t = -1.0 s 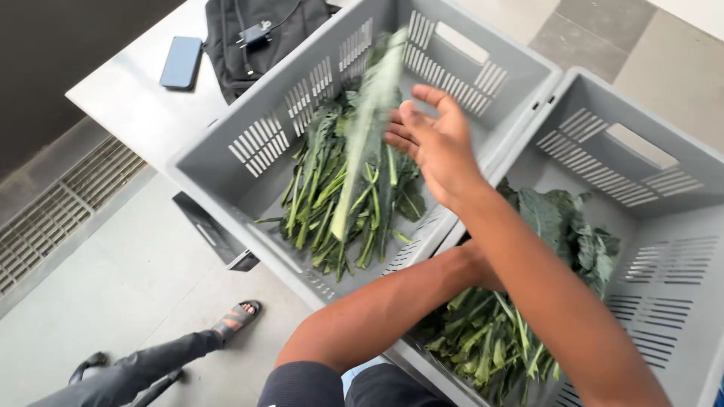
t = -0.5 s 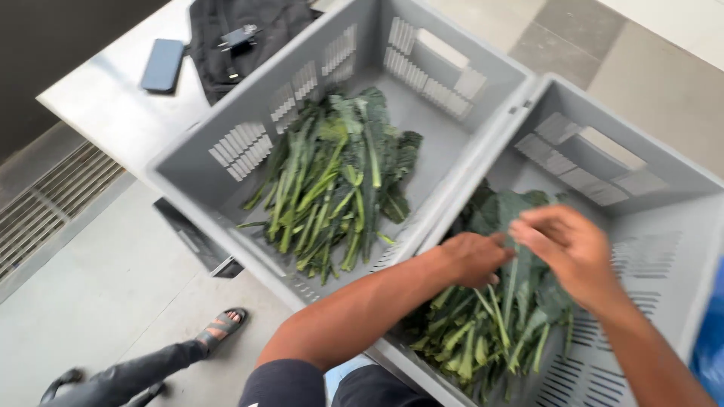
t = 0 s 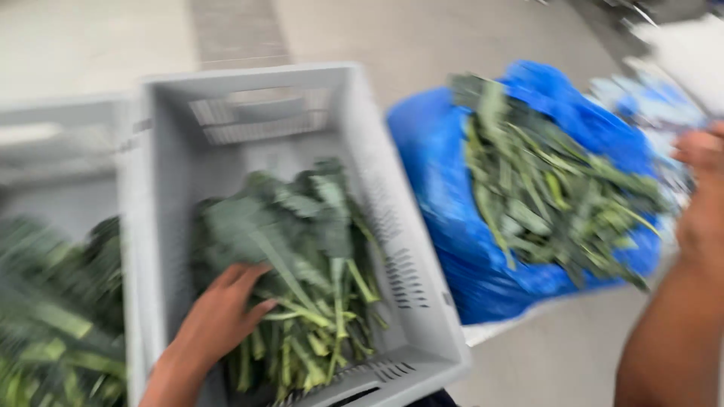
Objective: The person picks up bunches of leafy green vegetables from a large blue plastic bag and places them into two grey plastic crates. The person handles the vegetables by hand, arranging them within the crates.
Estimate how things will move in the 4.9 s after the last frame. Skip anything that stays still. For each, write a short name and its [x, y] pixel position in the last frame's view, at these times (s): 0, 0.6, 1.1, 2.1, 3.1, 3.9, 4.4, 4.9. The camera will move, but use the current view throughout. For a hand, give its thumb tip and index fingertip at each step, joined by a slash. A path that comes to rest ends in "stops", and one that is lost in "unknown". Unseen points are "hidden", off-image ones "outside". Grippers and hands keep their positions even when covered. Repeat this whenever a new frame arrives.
curled light-green kale leaf: [493, 116] [493, 116] [519, 112] [591, 171] [323, 268] [303, 264] [305, 273] [320, 269]
left hand: [271, 305]/[268, 263] [262, 292]/[247, 257] [266, 290]/[250, 262] [277, 296]/[264, 261] [310, 288]/[314, 264] [288, 247]/[293, 239] [292, 254]/[295, 225] [255, 230]/[285, 232]

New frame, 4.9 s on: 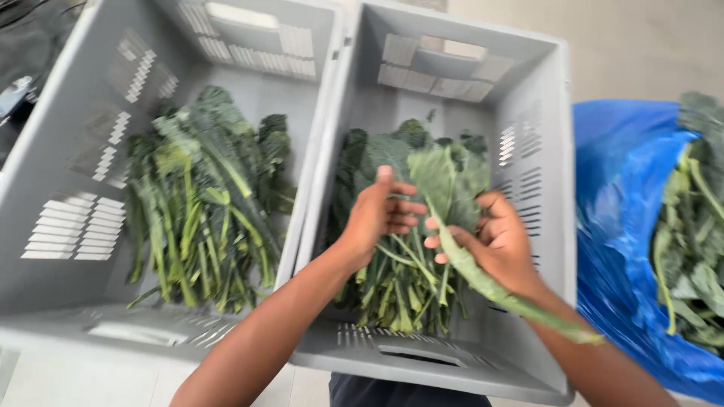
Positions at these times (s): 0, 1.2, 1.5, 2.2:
curled light-green kale leaf: [458, 243] [187, 196] [187, 196] hidden
left hand: [392, 181]/[412, 193] [413, 259]/[411, 225] [400, 254]/[384, 232] [361, 220]/[336, 201]
right hand: [449, 228]/[457, 209] [632, 203]/[633, 195] outside outside

